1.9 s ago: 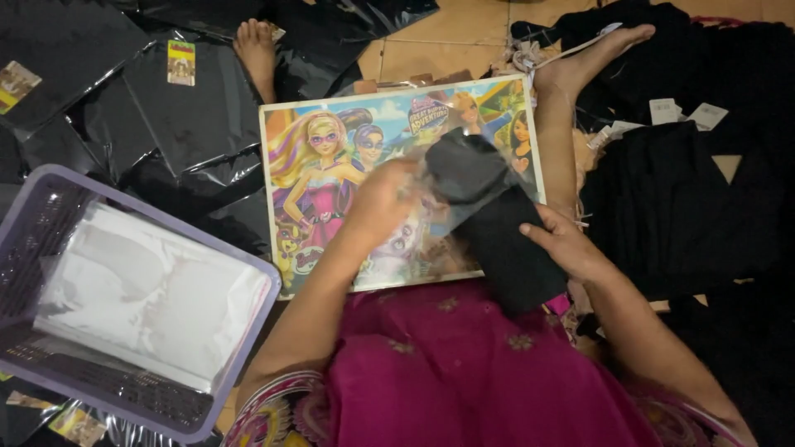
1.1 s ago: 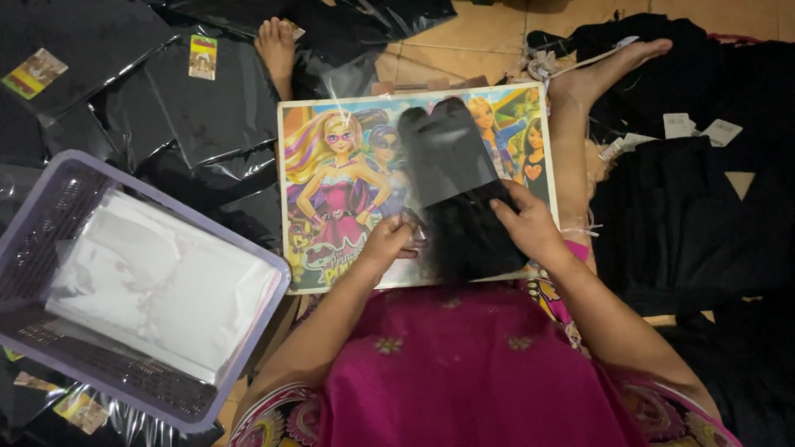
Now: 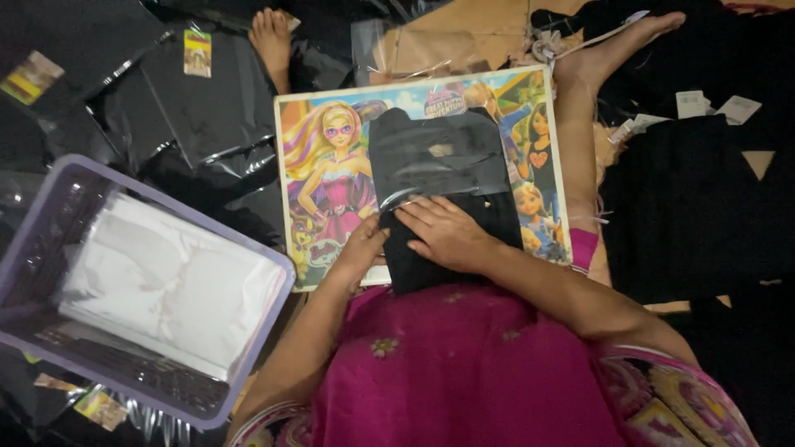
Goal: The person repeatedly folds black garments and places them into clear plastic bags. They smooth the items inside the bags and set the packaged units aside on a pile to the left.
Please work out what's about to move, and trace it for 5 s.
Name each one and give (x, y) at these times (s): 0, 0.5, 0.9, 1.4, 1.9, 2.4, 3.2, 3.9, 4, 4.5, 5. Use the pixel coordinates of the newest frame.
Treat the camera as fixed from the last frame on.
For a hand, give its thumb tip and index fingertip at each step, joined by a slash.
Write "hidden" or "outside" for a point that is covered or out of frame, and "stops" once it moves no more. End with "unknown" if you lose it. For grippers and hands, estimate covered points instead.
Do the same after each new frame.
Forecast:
folded black garment: (445, 199) (442, 194) (439, 197) (442, 213) (442, 210) (457, 102) (423, 138) (436, 113) (439, 113) (437, 113) (439, 146)
clear plastic bag: (432, 118) (429, 116) (432, 118) (438, 147) (441, 178) (457, 92) (427, 150) (439, 122) (442, 122) (440, 121) (439, 154)
left hand: (391, 229)/(394, 216) (395, 239)/(396, 227) (378, 234)/(379, 226) (366, 245)/(376, 249) (386, 274)/(386, 273) (308, 87)/(315, 95) (383, 257)/(388, 227) (409, 219)/(428, 204) (410, 217)/(429, 204) (411, 219)/(431, 205) (391, 261)/(399, 241)
right hand: (408, 243)/(396, 212) (433, 235)/(428, 216) (499, 206)/(500, 193) (514, 225)/(511, 228) (511, 258)/(507, 255) (623, 46)/(628, 47) (533, 209)/(529, 199) (435, 235)/(436, 231) (444, 238)/(442, 234) (441, 244)/(446, 234) (589, 357)/(592, 354)

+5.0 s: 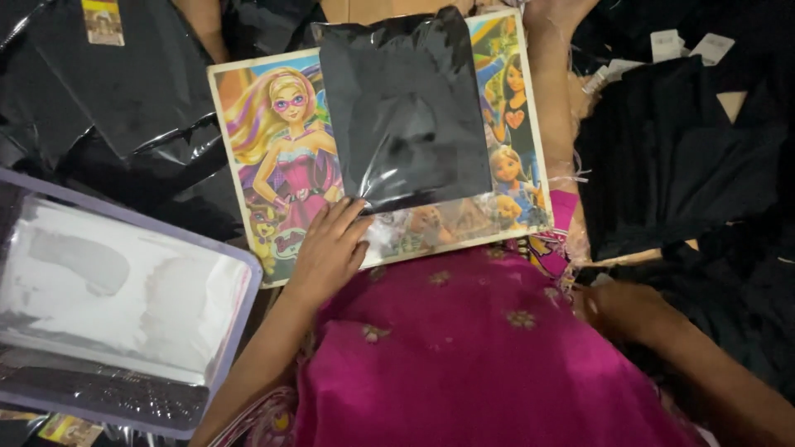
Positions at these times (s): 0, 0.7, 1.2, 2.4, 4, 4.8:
folded black garment: (405, 112) (403, 126) (399, 141) (401, 144) hidden hidden
clear plastic bag: (406, 122) (403, 132) (400, 145) (401, 147) hidden hidden
folded black garment with cutout: (689, 149) (689, 149) (689, 149) (689, 149) (675, 178) (665, 163)
left hand: (365, 242)/(371, 221) (355, 228)/(358, 227) (353, 224)/(349, 221) (352, 239)/(343, 205) unknown
right hand: (571, 318)/(572, 314) (481, 208)/(482, 200) (486, 203)/(484, 188) (471, 198)/(476, 193) (748, 219)/(767, 209) (755, 185)/(771, 197)

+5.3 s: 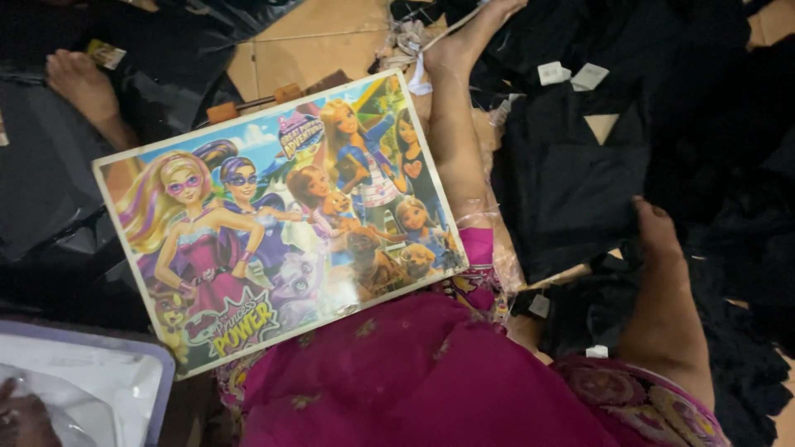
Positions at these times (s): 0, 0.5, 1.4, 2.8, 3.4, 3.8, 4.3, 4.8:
folded black garment with cutout: (581, 180) (593, 179) (606, 184) (312, 228) (394, 217) (466, 288) (418, 292) (391, 246)
clear plastic bag: (56, 370) (71, 305) (277, 253) (244, 242) (280, 236) (282, 222) (265, 223) (255, 218)
right hand: (638, 198)/(635, 206) (657, 180)/(665, 187) (674, 190)/(670, 177) (356, 246)/(355, 212) (453, 220)/(447, 196) (514, 275)/(502, 254) (451, 262)/(437, 248) (425, 231)/(410, 224)

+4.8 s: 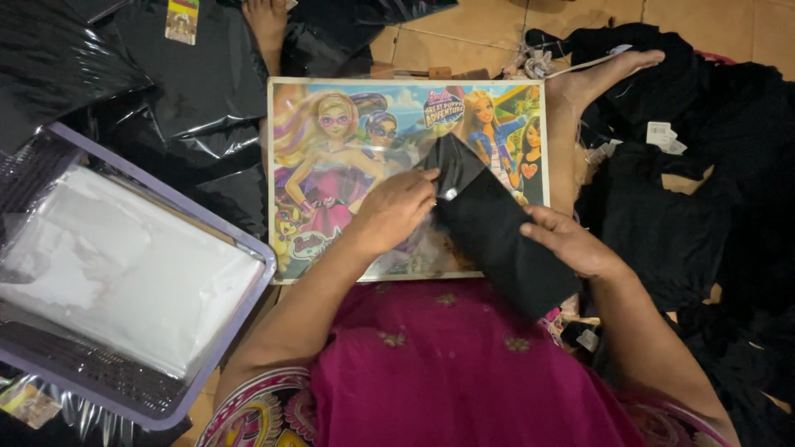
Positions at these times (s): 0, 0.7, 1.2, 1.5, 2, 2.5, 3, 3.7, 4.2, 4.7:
folded black garment with cutout: (499, 227) (489, 207) (458, 180) (442, 184) (445, 187) (440, 186) (438, 192) (445, 192) (445, 199) (448, 198)
clear plastic bag: (379, 168) (414, 134) (405, 114) (420, 103) (428, 110) (419, 108) (417, 111) (427, 115) (439, 133) (452, 129)
left hand: (447, 197)/(435, 196) (408, 197)/(408, 195) (408, 214)/(412, 215) (374, 206)/(376, 201) (389, 227)/(387, 206) (392, 229)/(395, 210) (393, 233)/(395, 217) (389, 230)/(390, 212) (375, 233)/(381, 236) (388, 235)/(389, 229)
right hand: (519, 229)/(504, 220) (518, 217)/(512, 215) (484, 196)/(487, 177) (495, 197)/(492, 183) (467, 259)/(466, 249) (475, 205)/(471, 183) (441, 210)/(448, 172) (507, 198)/(511, 170) (508, 216)/(506, 221) (505, 229)/(503, 228)

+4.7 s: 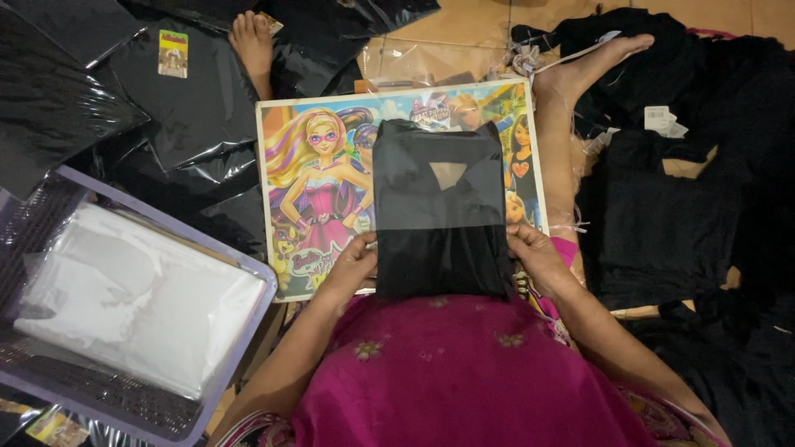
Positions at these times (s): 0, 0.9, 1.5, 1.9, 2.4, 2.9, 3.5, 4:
folded black garment with cutout: (441, 209) (495, 86) (434, 110) (390, 202) (409, 219) (419, 248) (427, 249) (438, 228)
clear plastic bag: (439, 139) (456, 96) (419, 117) (388, 205) (404, 219) (416, 250) (420, 252) (371, 235)
left hand: (384, 250)/(385, 244) (338, 102)/(341, 109) (378, 236)/(396, 218) (331, 226)/(313, 196) (321, 229)/(308, 220) (326, 274)/(325, 266) (336, 276)/(335, 273) (265, 271)/(264, 269)
right hand: (502, 235)/(500, 233) (587, 85)/(589, 92) (572, 88)/(561, 78) (523, 238)/(515, 234) (482, 230)/(476, 207) (488, 226)/(496, 203) (500, 243)/(507, 214) (509, 200)/(519, 213)

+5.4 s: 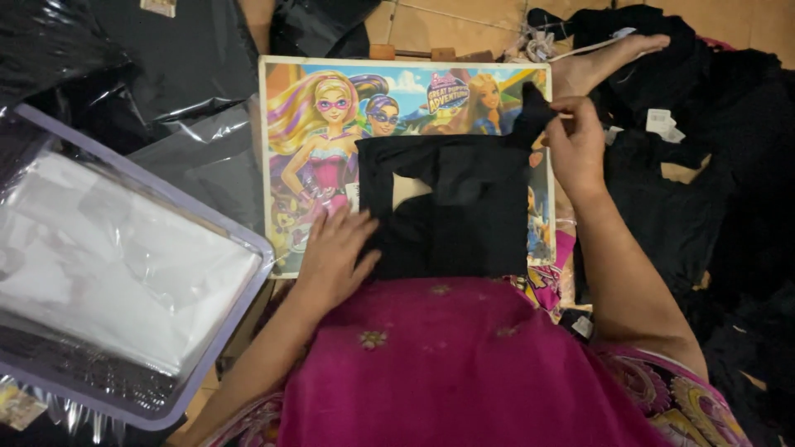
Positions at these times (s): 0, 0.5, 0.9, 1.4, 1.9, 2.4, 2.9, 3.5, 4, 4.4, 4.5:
folded black garment with cutout: (447, 205) (448, 205) (447, 203) (440, 198) (445, 200) (443, 205) (440, 204) (458, 193) (436, 174) stops
left hand: (378, 252)/(378, 219) (450, 164)/(441, 150) (449, 168)/(441, 144) (466, 203)/(470, 194) (424, 154)/(420, 114) (411, 176)/(409, 141) (382, 292)/(389, 280) (398, 282)/(406, 270) (368, 230)/(351, 199) stops
right hand: (556, 120)/(556, 108) (551, 124)/(544, 116) (540, 113)/(534, 103) (489, 133)/(474, 121) (505, 144)/(500, 129) (480, 160)/(486, 122) (502, 174)/(519, 154) (528, 168)/(537, 167) (501, 201)/(509, 200) (486, 174)/(490, 169) (485, 176)/(489, 169)

